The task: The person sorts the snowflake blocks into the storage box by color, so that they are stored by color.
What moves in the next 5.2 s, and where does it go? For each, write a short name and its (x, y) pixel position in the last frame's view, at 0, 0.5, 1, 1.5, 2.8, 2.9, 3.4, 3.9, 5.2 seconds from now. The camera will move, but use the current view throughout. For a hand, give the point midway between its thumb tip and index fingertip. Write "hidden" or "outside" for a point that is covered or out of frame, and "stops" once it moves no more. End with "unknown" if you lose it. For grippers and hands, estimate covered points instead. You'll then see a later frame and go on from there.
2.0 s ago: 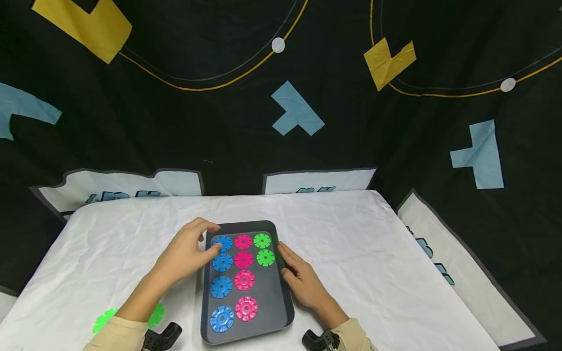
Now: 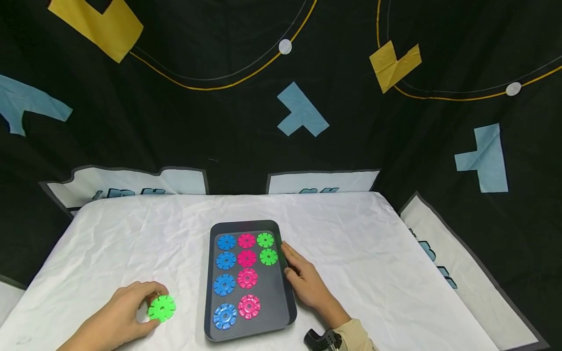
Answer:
green snowflake block: (162, 308) (165, 307) (170, 303) (186, 280) (267, 268) (269, 270) (271, 276) stops
left hand: (161, 310) (165, 309) (171, 304) (186, 278) (263, 268) (266, 270) (268, 274) (264, 266) (146, 287)

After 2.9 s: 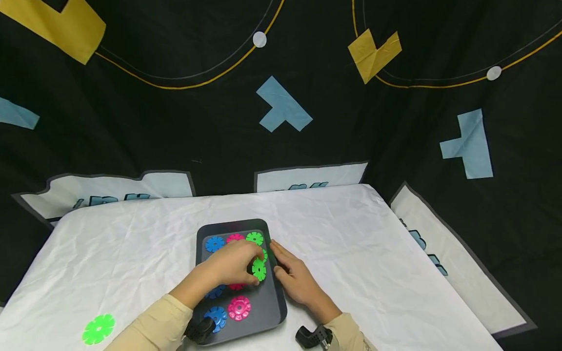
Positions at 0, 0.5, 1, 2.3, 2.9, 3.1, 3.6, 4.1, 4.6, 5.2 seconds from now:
green snowflake block: (98, 329) (98, 329) (98, 329) (98, 329) (98, 329) (92, 333) (102, 327) (121, 326) (146, 307) (207, 290)
left hand: (256, 270) (258, 274) (253, 266) (130, 296) (95, 332) (99, 331) (110, 324) (127, 323) (153, 303) (210, 290)

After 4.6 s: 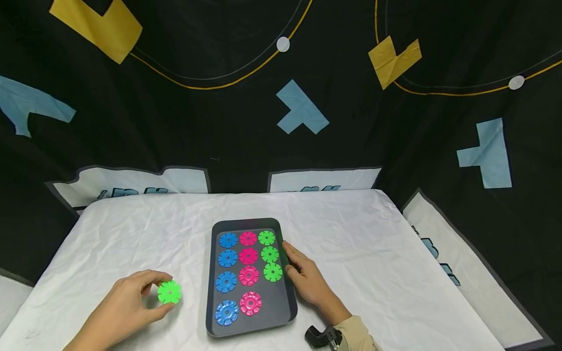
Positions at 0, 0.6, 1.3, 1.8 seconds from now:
green snowflake block: (169, 292) (227, 280) (277, 281) (279, 285)
left hand: (171, 292) (225, 282) (273, 283) (274, 289)

